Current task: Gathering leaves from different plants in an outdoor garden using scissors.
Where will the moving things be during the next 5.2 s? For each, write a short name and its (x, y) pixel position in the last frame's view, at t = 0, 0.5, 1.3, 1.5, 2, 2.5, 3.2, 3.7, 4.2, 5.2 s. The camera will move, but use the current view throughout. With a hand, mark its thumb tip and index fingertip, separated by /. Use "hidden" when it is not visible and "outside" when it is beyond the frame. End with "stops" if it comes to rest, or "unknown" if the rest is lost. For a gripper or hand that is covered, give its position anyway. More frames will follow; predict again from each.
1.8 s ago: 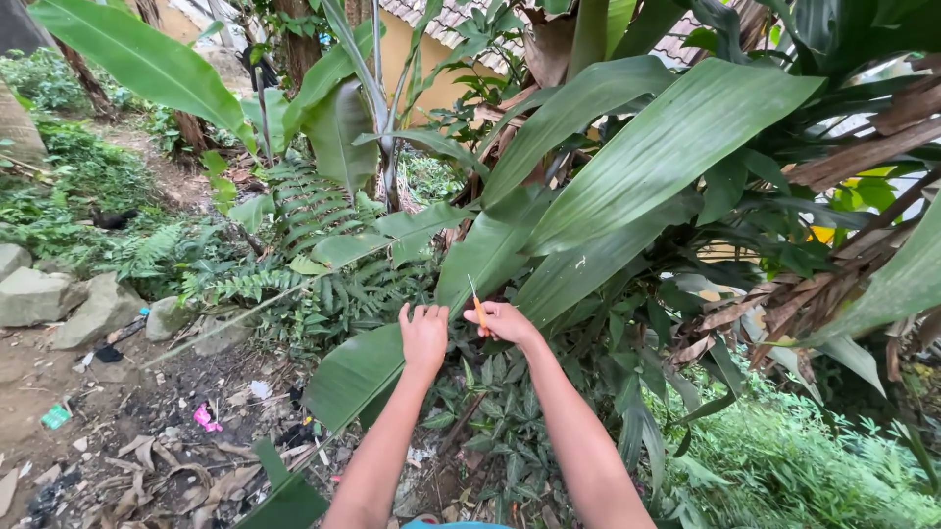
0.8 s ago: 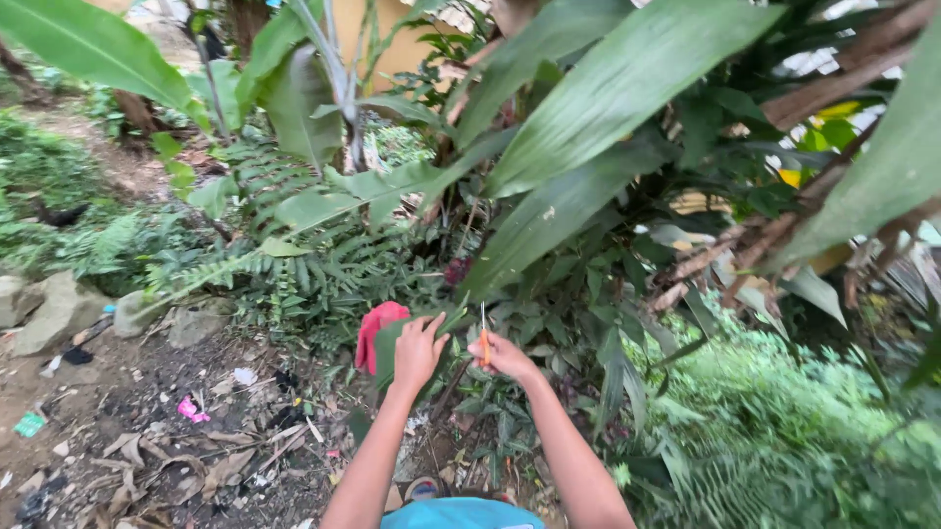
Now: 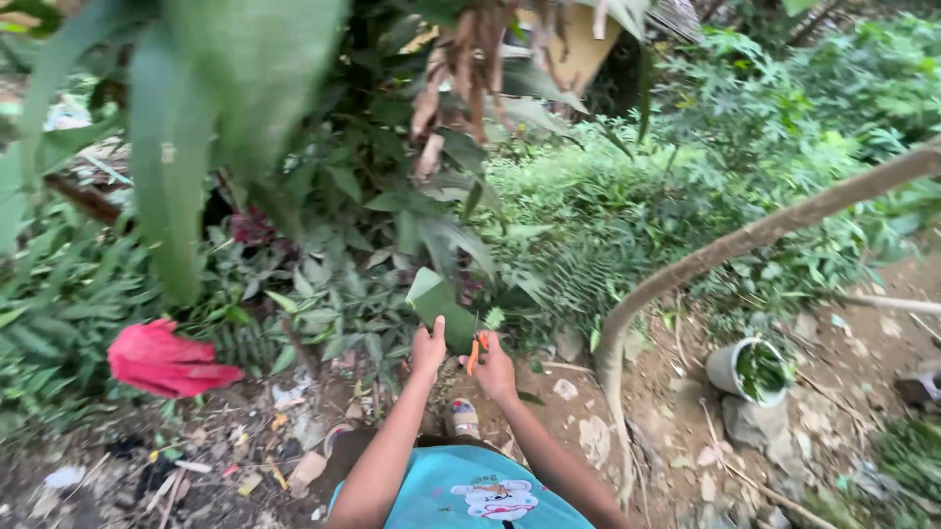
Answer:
orange-handled scissors: (475, 350) (556, 319) (432, 360) (378, 371) (211, 421) (132, 401) (97, 278) (105, 270) (38, 216) (25, 193)
broad banana leaf piece: (444, 312) (502, 332) (501, 379) stops
left hand: (441, 316)/(437, 317) (500, 314)/(482, 317) (396, 377)/(391, 370) (342, 396)/(343, 389) (165, 476)/(167, 462) (109, 440)/(109, 430) outside (7, 237)/(2, 229) outside outside
right hand: (458, 358)/(479, 336) (540, 327)/(559, 309) (423, 378)/(425, 363) (366, 391)/(367, 373) (197, 434)/(201, 431) (110, 417)/(120, 413) (82, 287)/(92, 287) (83, 279)/(97, 279) (11, 215)/(36, 221) outside/(29, 207)

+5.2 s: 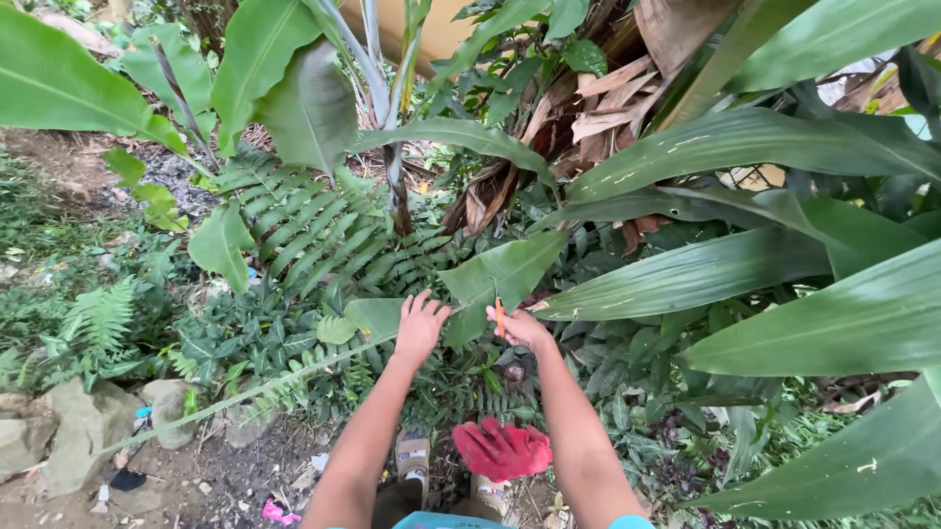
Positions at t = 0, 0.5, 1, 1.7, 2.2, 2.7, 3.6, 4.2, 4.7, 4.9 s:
orange-handled scissors: (498, 314) (499, 312) (503, 308) (494, 332) (518, 415) outside outside outside outside outside
banana leaf piece with long stalk: (463, 301) (465, 299) (466, 298) (441, 320) (523, 382) outside outside outside outside outside
left hand: (437, 318)/(448, 309) (436, 320)/(448, 311) (438, 316)/(448, 308) (403, 337)/(414, 322) (484, 395)/(500, 379) outside outside outside outside outside
right hand: (488, 309)/(487, 320) (487, 312)/(497, 328) (489, 307)/(493, 319) (482, 329)/(483, 335) (502, 418)/(508, 403) outside outside outside outside outside

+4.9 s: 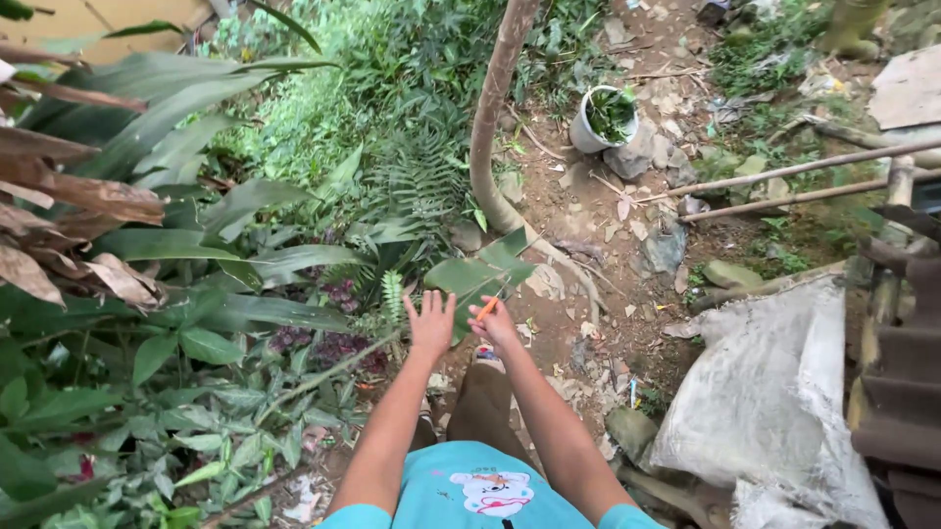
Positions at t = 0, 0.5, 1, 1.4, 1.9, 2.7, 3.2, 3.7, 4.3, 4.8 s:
orange-handled scissors: (488, 307) (513, 324) (595, 272) (648, 229) (693, 99) outside outside outside outside outside
left hand: (443, 316)/(450, 290) (489, 340)/(479, 325) (561, 272)/(553, 262) (638, 219)/(634, 218) (691, 110)/(682, 106) (679, 1)/(676, 10) outside outside outside outside
right hand: (475, 310)/(482, 300) (499, 328)/(503, 316) (583, 270)/(582, 265) (635, 230)/(645, 220) (691, 110)/(691, 99) (677, 5)/outside outside outside outside outside

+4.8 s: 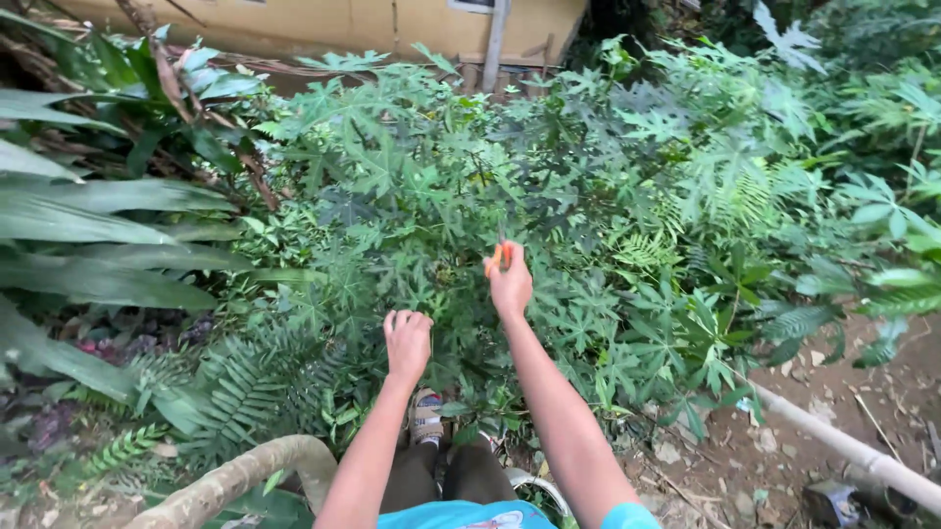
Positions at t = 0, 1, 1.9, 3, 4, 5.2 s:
orange-handled scissors: (504, 254) (439, 232) (434, 309) (429, 297) stops
left hand: (426, 326)/(431, 322) (425, 333)/(429, 324) (421, 254)/(424, 245) (441, 349)/(434, 346) (414, 271)/(408, 258) (433, 276)/(423, 257)
right hand: (483, 257)/(505, 244) (428, 231)/(440, 223) (439, 313)/(434, 301) (426, 306)/(430, 287) (428, 313)/(435, 294) (423, 308)/(427, 290)

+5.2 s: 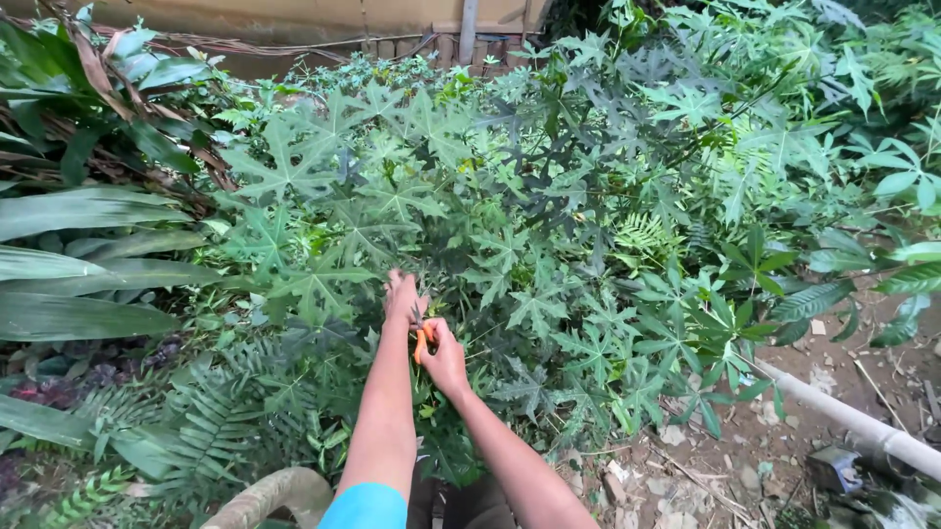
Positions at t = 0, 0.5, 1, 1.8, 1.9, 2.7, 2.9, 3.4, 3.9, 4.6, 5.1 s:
orange-handled scissors: (422, 338) (426, 340) (439, 339) (483, 319) (504, 337) outside outside outside outside outside outside
sprig of lobed green leaves: (426, 275) (432, 282) (424, 283) (440, 265) (440, 259) (624, 429) (610, 470) outside outside outside outside
left hand: (427, 299)/(414, 278) (409, 286)/(411, 276) (405, 304)/(409, 301) (446, 349)/(455, 342) (463, 360)/(459, 345) outside outside outside outside outside outside
right hand: (420, 347)/(423, 325) (427, 341)/(432, 322) (442, 347)/(446, 326) (464, 322)/(481, 306) (487, 337)/(500, 322) outside outside outside outside outside outside

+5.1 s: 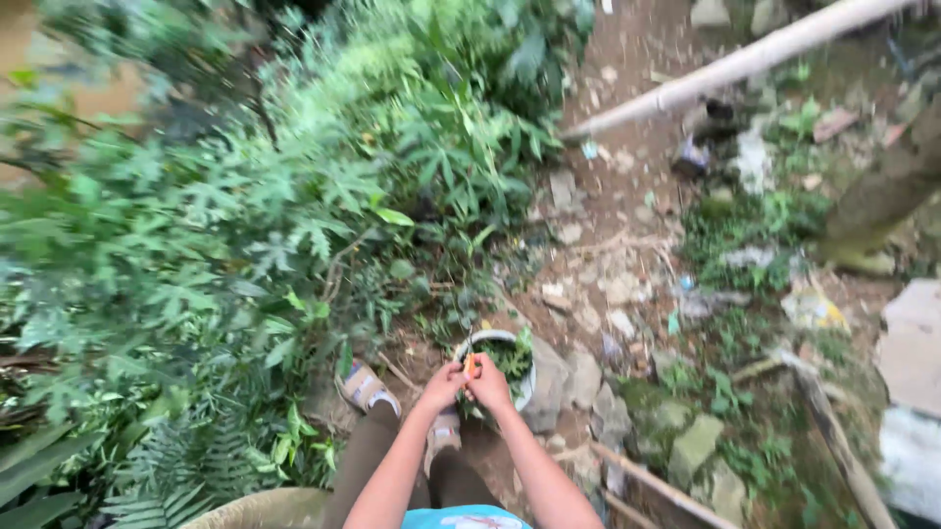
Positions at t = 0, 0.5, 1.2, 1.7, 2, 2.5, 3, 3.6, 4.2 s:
orange-handled scissors: (470, 361) (391, 379) outside outside outside outside outside hidden outside
left hand: (474, 367)/(472, 355) (395, 395)/(392, 377) outside outside outside unknown
right hand: (463, 374)/(467, 360) (394, 396)/(388, 383) outside outside outside outside outside unknown

